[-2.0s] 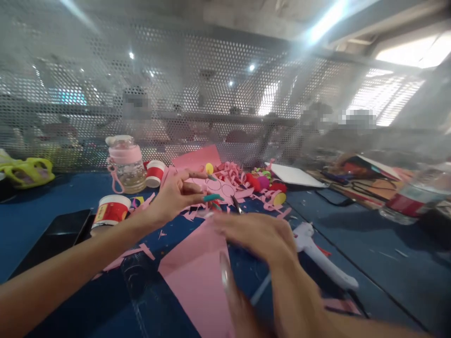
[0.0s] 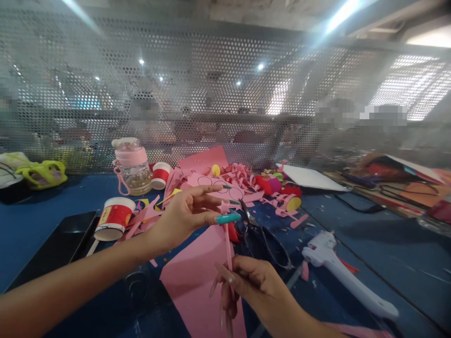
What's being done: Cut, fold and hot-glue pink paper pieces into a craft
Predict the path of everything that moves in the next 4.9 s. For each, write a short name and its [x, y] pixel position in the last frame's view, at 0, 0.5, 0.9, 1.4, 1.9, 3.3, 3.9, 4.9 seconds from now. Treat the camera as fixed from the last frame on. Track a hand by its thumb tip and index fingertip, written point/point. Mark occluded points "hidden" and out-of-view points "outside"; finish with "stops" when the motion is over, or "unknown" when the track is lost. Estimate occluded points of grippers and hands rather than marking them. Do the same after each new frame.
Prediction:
left hand: [227, 216]/[224, 188] [227, 217]/[226, 195] [227, 220]/[226, 198] [224, 226]/[225, 193] [219, 217]/[227, 202] [177, 185]/[172, 190] [170, 216]/[171, 222] [167, 204]/[177, 207]
right hand: [220, 267]/[224, 294] [219, 270]/[227, 296] [219, 268]/[227, 295] [222, 265]/[226, 288] [220, 268]/[225, 293] [214, 257]/[218, 280] [217, 256]/[217, 276] [219, 255]/[219, 276]

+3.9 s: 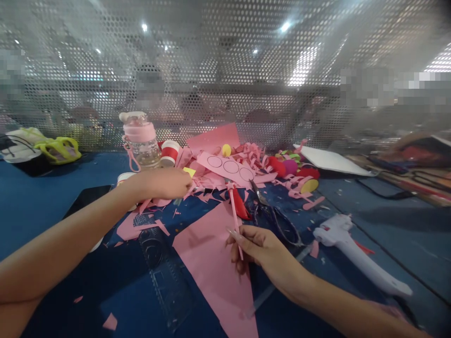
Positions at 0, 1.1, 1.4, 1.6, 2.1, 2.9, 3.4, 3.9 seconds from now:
pink paper strip with drawn circles: [227, 165] [227, 165] [227, 165] [227, 165] [227, 165] [235, 163] stops
left hand: [181, 192]/[183, 198] [178, 181]/[188, 184] [180, 187]/[188, 191] [186, 193]/[191, 196] [194, 182]/[203, 180] [218, 156]/[223, 158] [219, 152]/[227, 146] [213, 174]/[210, 161]
right hand: [229, 230]/[229, 248] [232, 229]/[230, 248] [233, 228]/[230, 246] [232, 227]/[231, 245] [231, 227]/[228, 249] [232, 229]/[229, 258] [233, 231]/[229, 259] [242, 223]/[237, 244]

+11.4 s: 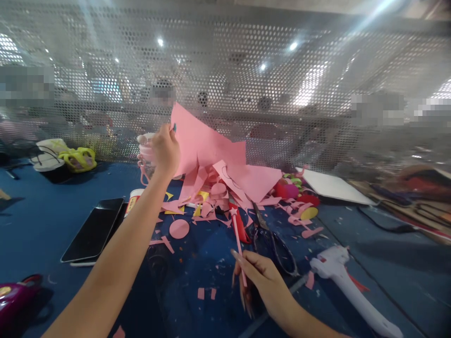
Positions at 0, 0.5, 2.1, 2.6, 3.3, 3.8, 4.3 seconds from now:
pink paper stick with star tip: [239, 247] [238, 247] [271, 211] [274, 207] [272, 222] stops
large rectangular pink paper sheet: [203, 146] [178, 103] [236, 278] [217, 307] [210, 297] [269, 296] [227, 297]
left hand: [170, 133]/[175, 129] [137, 76]/[134, 83] [225, 186]/[230, 190] outside/[249, 319] outside [220, 262]/[231, 253] [236, 223]/[235, 210]
right hand: [233, 250]/[236, 273] [234, 251]/[235, 274] [265, 218]/[260, 229] [273, 217]/[274, 234] [239, 260]/[237, 245] [243, 246]/[241, 251] unknown

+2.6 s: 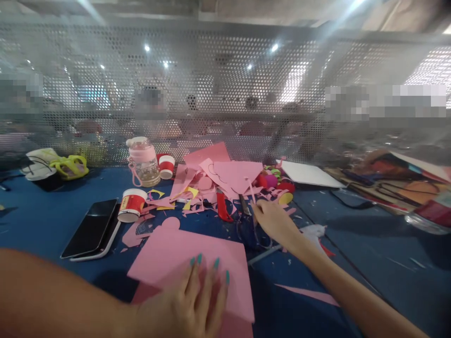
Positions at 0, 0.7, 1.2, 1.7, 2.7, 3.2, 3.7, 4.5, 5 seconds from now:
pink paper stick with star tip: [252, 193] [252, 206] [252, 206] [252, 206] [252, 206] [252, 206] [252, 206] hidden hidden
large rectangular pink paper sheet: [194, 263] [195, 264] [226, 237] [196, 252] [195, 243] [195, 246] [195, 237] [194, 217] [188, 224]
left hand: [211, 298]/[227, 280] [202, 324]/[239, 312] [200, 236]/[211, 230] [216, 207]/[218, 198] [205, 219]/[201, 209] [204, 225]/[210, 208] [208, 223]/[202, 208] [197, 199]/[200, 195] [193, 193]/[199, 194]
right hand: [252, 201]/[253, 216] [219, 236]/[220, 227] [222, 224]/[223, 231] unknown

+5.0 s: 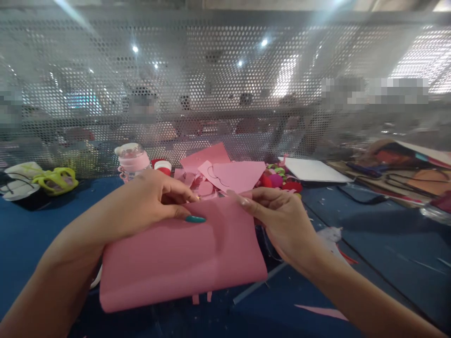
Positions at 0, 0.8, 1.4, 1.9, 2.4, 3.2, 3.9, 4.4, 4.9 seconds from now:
large rectangular pink paper sheet: [189, 253] [188, 252] [188, 251] [189, 251] [189, 253] [189, 251] [189, 252] [210, 232] [220, 222]
left hand: [193, 212]/[200, 210] [191, 212]/[203, 202] [188, 212]/[203, 203] [189, 212]/[205, 202] stops
right hand: [236, 199]/[235, 200] [236, 200]/[238, 201] [234, 205]/[237, 198] [236, 203]/[240, 199] [237, 200]/[242, 201] [237, 201]/[239, 198] [238, 199]/[241, 199] [258, 177]/[263, 181] [274, 169]/[281, 170]

